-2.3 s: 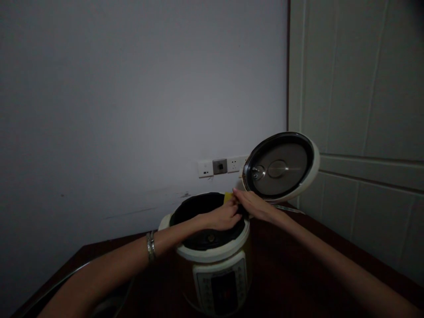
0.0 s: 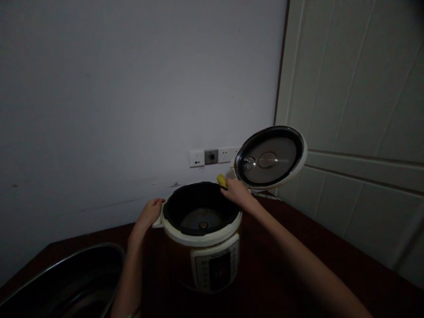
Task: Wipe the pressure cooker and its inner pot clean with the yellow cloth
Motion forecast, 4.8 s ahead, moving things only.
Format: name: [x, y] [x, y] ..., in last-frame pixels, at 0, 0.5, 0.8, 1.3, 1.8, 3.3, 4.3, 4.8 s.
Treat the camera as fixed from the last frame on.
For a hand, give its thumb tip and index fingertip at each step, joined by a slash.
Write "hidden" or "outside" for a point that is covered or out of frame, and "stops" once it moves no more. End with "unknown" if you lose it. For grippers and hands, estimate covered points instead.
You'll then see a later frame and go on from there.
yellow cloth with black trim: [223, 182] [232, 186] [222, 181] [232, 187] [222, 180] [233, 169] [226, 176] [226, 184]
right hand: [222, 188]/[226, 187] [231, 192]/[233, 192] [223, 186]/[224, 185] [231, 194]/[232, 195] [223, 185]/[224, 185] [233, 179]/[233, 177] [235, 182]/[231, 180] [231, 191]/[230, 190]

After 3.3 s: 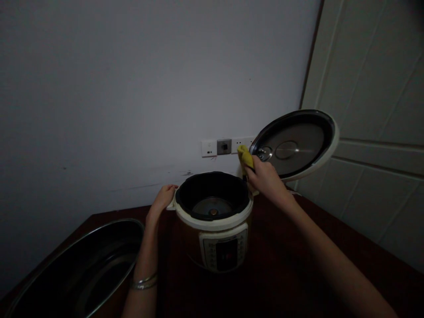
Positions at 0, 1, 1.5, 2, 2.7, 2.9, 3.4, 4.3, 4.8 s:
yellow cloth with black trim: [246, 158] [238, 166] [238, 174] [238, 153] [241, 182] [254, 183] [248, 178] [256, 196] [213, 242]
right hand: [245, 169]/[246, 167] [246, 173]/[243, 170] [242, 181]/[241, 180] [243, 165]/[241, 163] [252, 193]/[245, 186] [260, 193]/[251, 188] [255, 190]/[248, 183] [260, 210]/[255, 195] [227, 253]/[214, 239]

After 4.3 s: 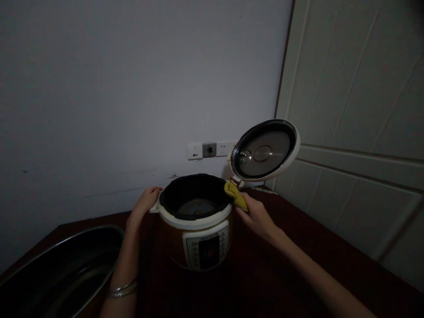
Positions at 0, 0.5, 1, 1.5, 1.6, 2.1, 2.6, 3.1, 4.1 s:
yellow cloth with black trim: [236, 195] [195, 239] [159, 239] [224, 208] [225, 206] [225, 173] [195, 151] [193, 169] [164, 212]
left hand: [161, 190]/[166, 192] [161, 190]/[166, 192] [159, 190]/[166, 191] [155, 181]/[157, 176] [161, 175]/[163, 167] [225, 182]/[222, 181] [194, 160]/[196, 156] [187, 176]/[192, 176] [154, 229]/[172, 207]
right hand: [240, 208]/[235, 194] [208, 248]/[196, 236] [165, 241]/[162, 240] [222, 217]/[217, 214] [225, 213]/[222, 213] [241, 188]/[241, 172] [241, 186]/[238, 173] [237, 189]/[232, 180] [232, 192]/[229, 183]

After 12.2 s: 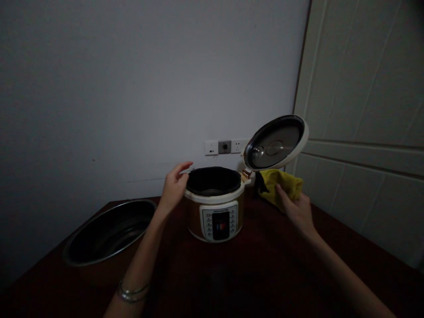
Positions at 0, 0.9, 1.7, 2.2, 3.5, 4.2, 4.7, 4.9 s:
yellow cloth with black trim: [278, 188] [255, 226] [236, 253] [241, 204] [237, 214] [234, 219] [216, 219] [232, 217]
left hand: [188, 175]/[194, 165] [185, 182]/[184, 175] [228, 269]/[239, 257] [176, 182]/[172, 174] [176, 184]/[178, 178] stops
right hand: [274, 189]/[272, 189] [258, 229]/[251, 218] [247, 254]/[235, 241] [248, 219]/[241, 209] [237, 221]/[225, 214] [234, 226]/[224, 220] [216, 224]/[207, 219] [231, 223]/[221, 217]

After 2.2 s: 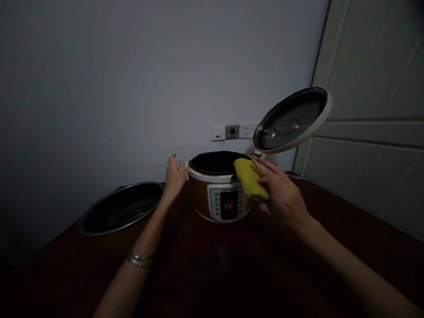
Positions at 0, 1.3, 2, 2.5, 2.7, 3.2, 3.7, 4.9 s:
yellow cloth with black trim: [251, 179] [245, 192] [242, 198] [223, 196] [240, 195] [215, 195] [248, 196] [248, 234]
left hand: [182, 162]/[177, 155] [182, 166]/[184, 161] stops
right hand: [258, 195]/[252, 183] [246, 199]/[233, 192] [243, 204]/[232, 199] [224, 201]/[214, 197] [239, 201]/[229, 196] [214, 201]/[206, 196] [249, 203]/[237, 197] [252, 242]/[237, 231]

